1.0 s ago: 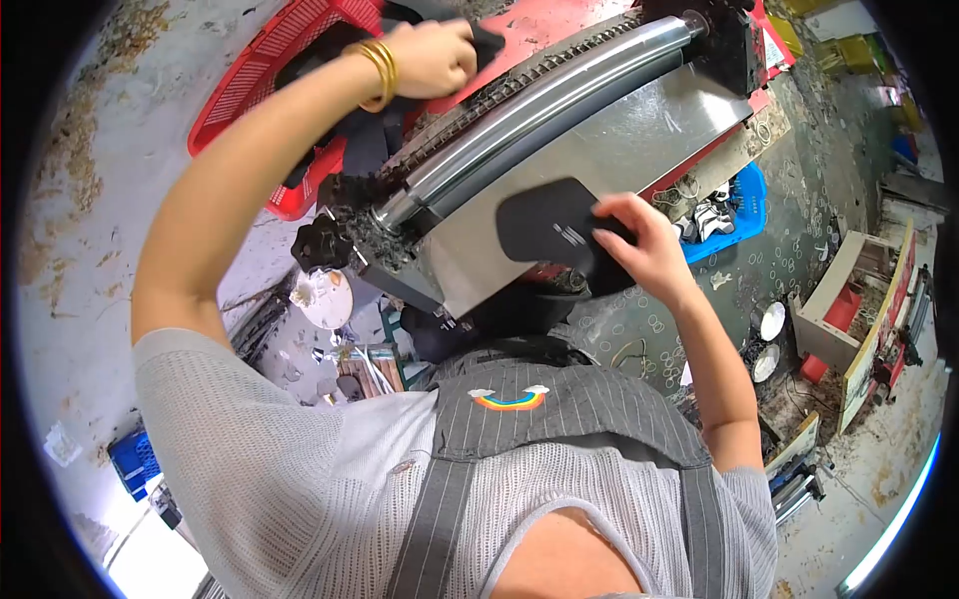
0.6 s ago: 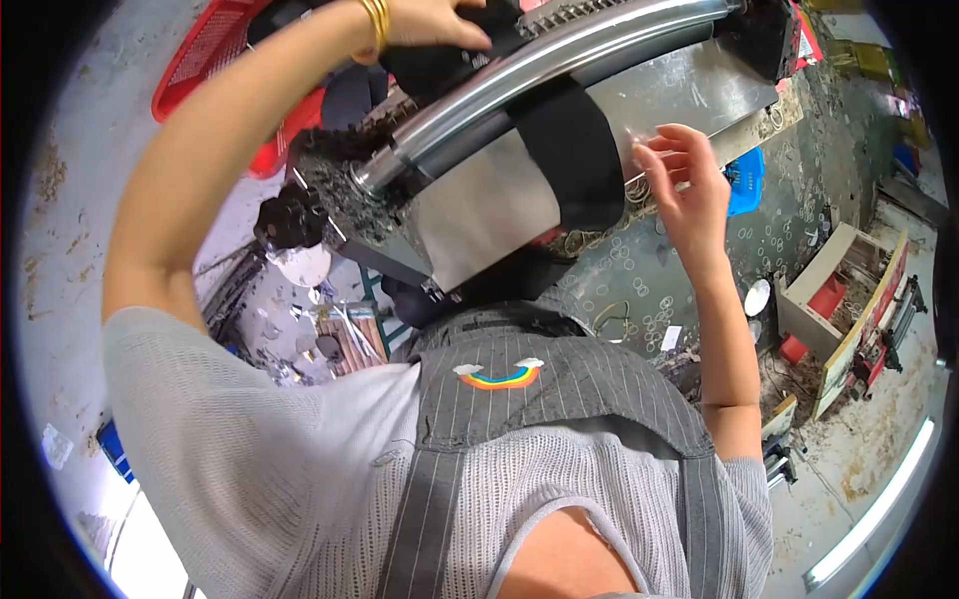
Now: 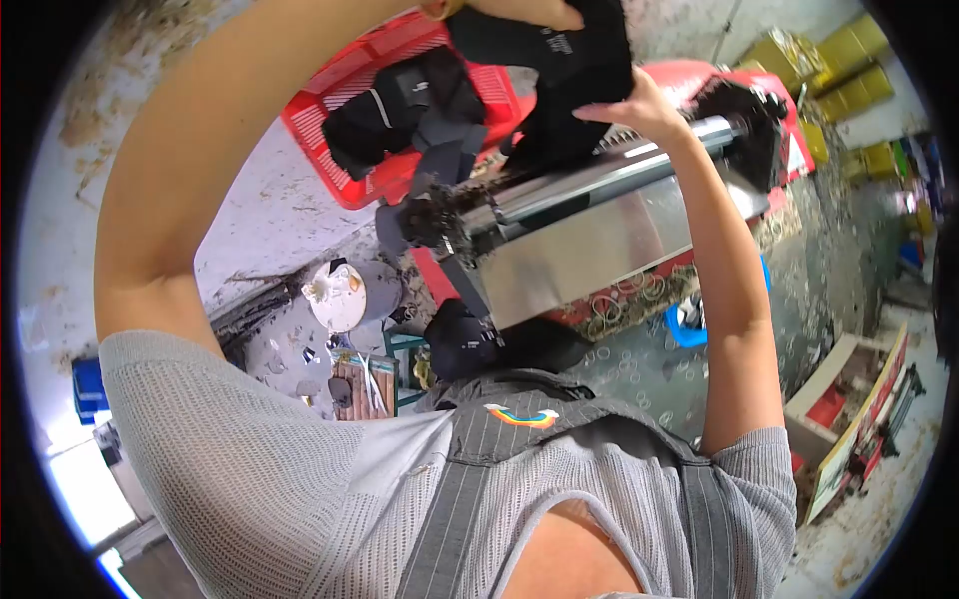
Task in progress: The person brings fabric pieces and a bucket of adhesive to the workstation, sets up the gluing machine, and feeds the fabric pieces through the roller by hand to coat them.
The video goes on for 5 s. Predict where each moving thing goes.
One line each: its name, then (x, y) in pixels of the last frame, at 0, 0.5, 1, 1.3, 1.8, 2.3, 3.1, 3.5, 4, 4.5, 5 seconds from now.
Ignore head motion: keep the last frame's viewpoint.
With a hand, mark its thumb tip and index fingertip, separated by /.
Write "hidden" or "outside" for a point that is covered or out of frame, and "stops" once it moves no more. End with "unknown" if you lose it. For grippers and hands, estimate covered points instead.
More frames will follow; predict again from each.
black fabric piece: (569, 105) (408, 50) (395, 90) (395, 90) hidden hidden hidden hidden hidden hidden hidden
black fabric piece: (536, 45) (407, 51) (387, 90) (387, 90) hidden hidden hidden hidden hidden hidden hidden
white face mask: hidden hidden hidden hidden hidden (377, 411) (437, 465) (487, 481) (500, 488) (488, 463) hidden
left hand: (569, 17)/outside (317, 90)/(323, 70) (305, 271)/(302, 262) (234, 494)/(206, 480) (249, 472)/(269, 482) (378, 361)/(370, 339) (437, 461)/(433, 460) (486, 489)/(488, 484) (504, 498)/(508, 491) (490, 480)/(495, 466) (519, 438)/(521, 421)
right hand: (582, 113)/(580, 63) (468, 52)/(454, 32) (551, 164)/(551, 138) (496, 472)/(484, 434) (457, 546)/(458, 491) (432, 420)/(452, 410) (500, 431)/(498, 412) (601, 460)/(593, 456) (540, 450)/(537, 442) (551, 484)/(538, 482) (541, 470)/(533, 467)

